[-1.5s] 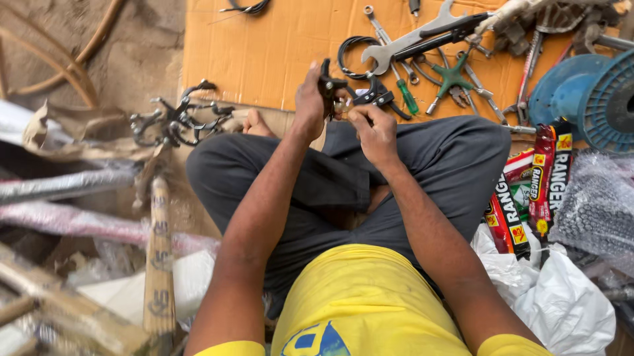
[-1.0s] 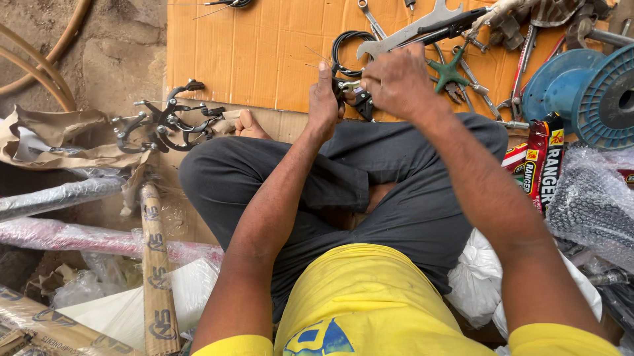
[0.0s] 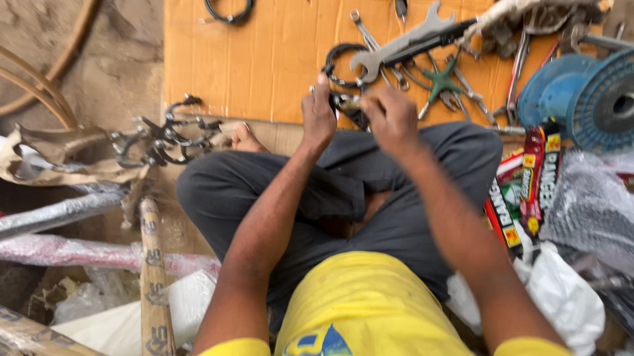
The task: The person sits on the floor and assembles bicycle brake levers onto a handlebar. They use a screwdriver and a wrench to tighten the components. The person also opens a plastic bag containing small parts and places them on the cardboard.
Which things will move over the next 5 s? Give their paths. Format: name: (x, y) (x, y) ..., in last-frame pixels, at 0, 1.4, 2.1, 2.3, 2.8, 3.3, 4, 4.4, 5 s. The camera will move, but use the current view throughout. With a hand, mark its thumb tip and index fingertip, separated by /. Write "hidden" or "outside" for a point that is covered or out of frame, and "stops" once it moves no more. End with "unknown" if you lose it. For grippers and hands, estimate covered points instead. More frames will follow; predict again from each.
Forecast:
black brake caliper: (334, 100) (331, 98) (332, 101) (332, 103) (310, 129) (313, 119) (310, 115) (313, 118) (317, 100)
small steel spanner: (357, 101) (350, 95) (343, 100) (345, 107) (356, 110) (332, 107) (329, 108) (325, 108) (350, 111)
left hand: (318, 77)/(335, 108) (316, 78)/(340, 106) (319, 75)/(332, 103) (321, 74)/(332, 103) (300, 114)/(302, 112) (295, 110)/(304, 104) (295, 100)/(299, 102) (289, 95)/(284, 86) (336, 109)/(330, 92)
right hand: (364, 101)/(369, 101) (352, 96)/(363, 94) (340, 98)/(356, 87) (341, 98)/(353, 100) (356, 118)/(349, 126) (332, 118)/(326, 118) (327, 115)/(321, 107) (313, 112)/(314, 105) (336, 111)/(329, 112)

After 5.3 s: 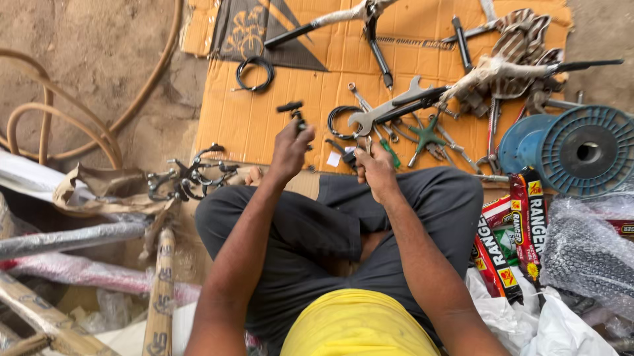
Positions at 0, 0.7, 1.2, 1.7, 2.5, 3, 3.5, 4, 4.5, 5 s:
black brake caliper: (298, 124) (340, 144) (335, 141) (332, 137) (332, 147) (330, 148) (332, 158) (330, 156) (315, 151) (315, 131)
small steel spanner: (369, 147) (353, 154) (352, 153) (348, 151) (350, 150) (348, 148) (348, 152) (349, 148) (347, 149) (328, 135)
left hand: (308, 127)/(306, 134) (344, 164)/(340, 153) (341, 158)/(336, 146) (337, 154)/(333, 145) (350, 160)/(340, 155) (345, 160)/(333, 145) (328, 143)/(334, 155) (324, 141)/(332, 158) (292, 132)/(321, 138) (297, 112)/(322, 132)
right hand: (358, 152)/(354, 147) (349, 155)/(349, 162) (350, 154)/(350, 162) (343, 155)/(345, 163) (344, 150)/(351, 157) (343, 153)/(350, 160) (340, 153)/(346, 159) (343, 150)/(347, 156) (349, 151)/(349, 153) (337, 137)/(330, 134)

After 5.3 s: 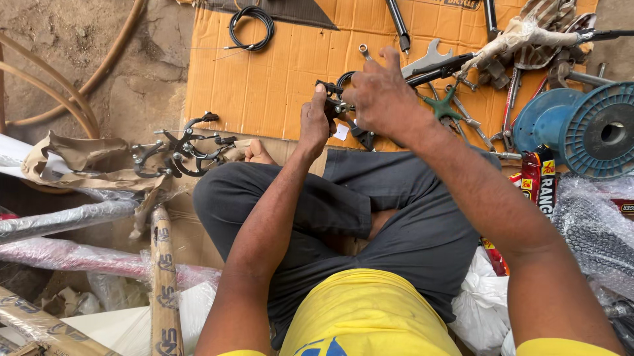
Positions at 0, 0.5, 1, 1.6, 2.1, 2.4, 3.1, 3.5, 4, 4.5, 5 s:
black brake caliper: (331, 105) (329, 106) (330, 106) (332, 110) (334, 109) (328, 105) (328, 103) (324, 105) (307, 101) (148, 179) (156, 165)
small steel spanner: (349, 107) (346, 104) (337, 140) (349, 121) (349, 112) (341, 107) (341, 106) (335, 107) (345, 111) (398, 118) (411, 124)
black brake lever: (367, 137) (367, 137) (367, 137) (367, 137) (367, 137) (367, 137) (367, 137) (367, 137) (367, 137) (367, 137) (360, 116)
left hand: (318, 86)/(340, 112) (317, 89)/(336, 109) (315, 87)/(336, 110) (319, 88)/(337, 104) (323, 96)/(332, 120) (325, 89)/(331, 114) (323, 86)/(327, 101) (324, 88)/(326, 111) (339, 100)/(327, 118) (165, 137)/(150, 147) (340, 124)/(322, 117)
right hand: (357, 102)/(355, 104) (358, 98)/(357, 98) (341, 143)/(338, 144) (352, 113)/(354, 112) (358, 115)/(363, 113) (350, 111)/(354, 104) (345, 110)/(356, 112) (344, 105)/(354, 102) (346, 117)/(350, 117) (388, 114)/(394, 99) (344, 141)/(377, 100)

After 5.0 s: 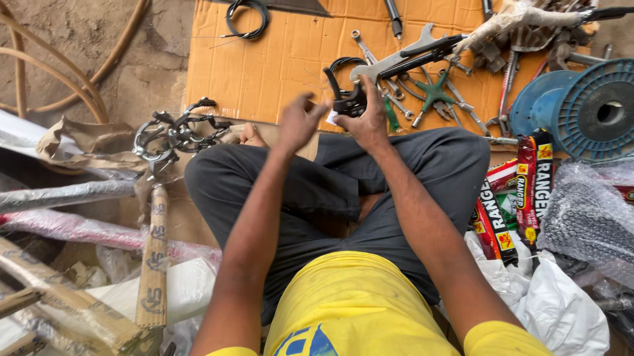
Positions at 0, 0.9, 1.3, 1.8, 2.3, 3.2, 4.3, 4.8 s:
black brake lever: (352, 98) (333, 106) (347, 94) (352, 109) (385, 93) (350, 102) (338, 110) (304, 78)
black brake lever: (341, 99) (319, 114) (333, 106) (332, 120) (318, 116) (294, 70) stops
paper-wrapped handlebar with stem: (393, 14) (393, 14) (393, 14) (393, 14) (393, 14) outside (254, 94) (254, 95)
left hand: (327, 100)/(312, 96) (307, 89)/(315, 99) (333, 82)/(323, 73) (339, 108)/(331, 106) (328, 101)/(317, 106) outside (338, 129)/(327, 108) (319, 100)/(306, 98)
right hand: (333, 118)/(363, 77) (323, 135)/(333, 128) (337, 102)/(334, 100) (348, 101)/(347, 101) (390, 76)/(385, 73) (360, 99)/(354, 88) (338, 118)/(333, 99) (353, 111)/(356, 102)

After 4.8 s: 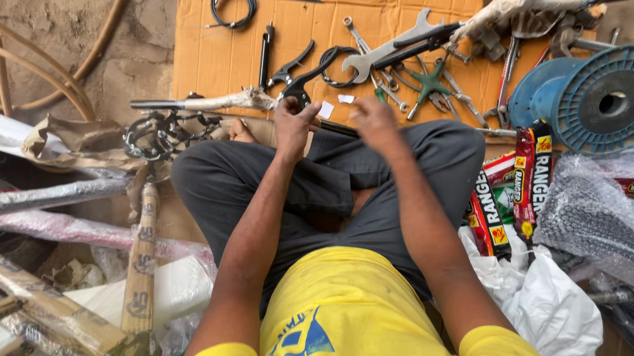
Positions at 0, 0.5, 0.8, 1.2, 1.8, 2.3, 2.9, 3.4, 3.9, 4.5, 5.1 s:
black brake lever: (302, 82) (293, 80) (290, 81) (303, 80) (308, 82) (307, 85) (383, 124) (482, 124) (421, 77) (391, 53) (389, 34)
paper-wrapped handlebar with stem: (252, 100) (252, 101) (251, 102) (251, 99) (251, 102) (251, 102) (250, 111) (240, 96) (242, 74) (239, 44) (235, 38)
green-handled screwdriver: (379, 93) (368, 99) (358, 138) (342, 140) (347, 146) (350, 138) (393, 117) stops
left hand: (318, 104)/(305, 101) (307, 100)/(287, 96) (305, 98)/(288, 94) (309, 101)/(293, 95) (315, 103)/(297, 96) (313, 108)/(296, 98) (357, 159)/(358, 132) (339, 115)/(338, 116) (324, 75)/(304, 80) (325, 66)/(313, 69) (322, 60)/(311, 66)
right hand: (353, 115)/(356, 105) (366, 107)/(375, 99) (373, 152)/(368, 134) (364, 154)/(358, 136) (370, 149)/(358, 139) (372, 147)/(370, 131) (365, 126)/(364, 120) (462, 114)/(449, 121) (396, 68)/(397, 88) (351, 73)/(360, 73) (349, 65)/(354, 56)

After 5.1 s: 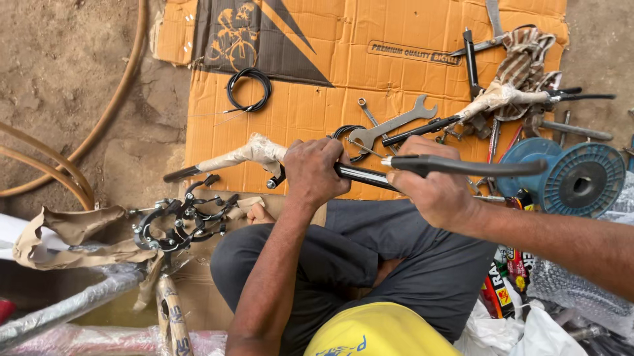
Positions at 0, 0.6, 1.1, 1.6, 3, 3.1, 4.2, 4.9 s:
black brake lever: (436, 165) (424, 159) (393, 156) (392, 161) (417, 149) (418, 161) (382, 150) (360, 146)
paper-wrapped handlebar with stem: (263, 150) (261, 162) (256, 177) (253, 173) (270, 156) (274, 163) stops
large flat silver wrench: (392, 124) (392, 124) (392, 124) (388, 127) (576, 221) (632, 261) (446, 204) (396, 208)
left hand: (343, 153)/(334, 161) (339, 166)/(336, 165) (326, 163)/(316, 167) (325, 160)/(312, 165) (328, 157)/(322, 155) (330, 158)/(324, 157) (334, 152)/(325, 153) (334, 154)/(329, 151)
right hand: (393, 186)/(400, 181) (369, 180)/(373, 182) (374, 149)/(377, 144) (349, 152)/(352, 142) (559, 253)/(517, 227) (529, 244)/(494, 221) (454, 220)/(423, 212) (390, 223)/(373, 218)

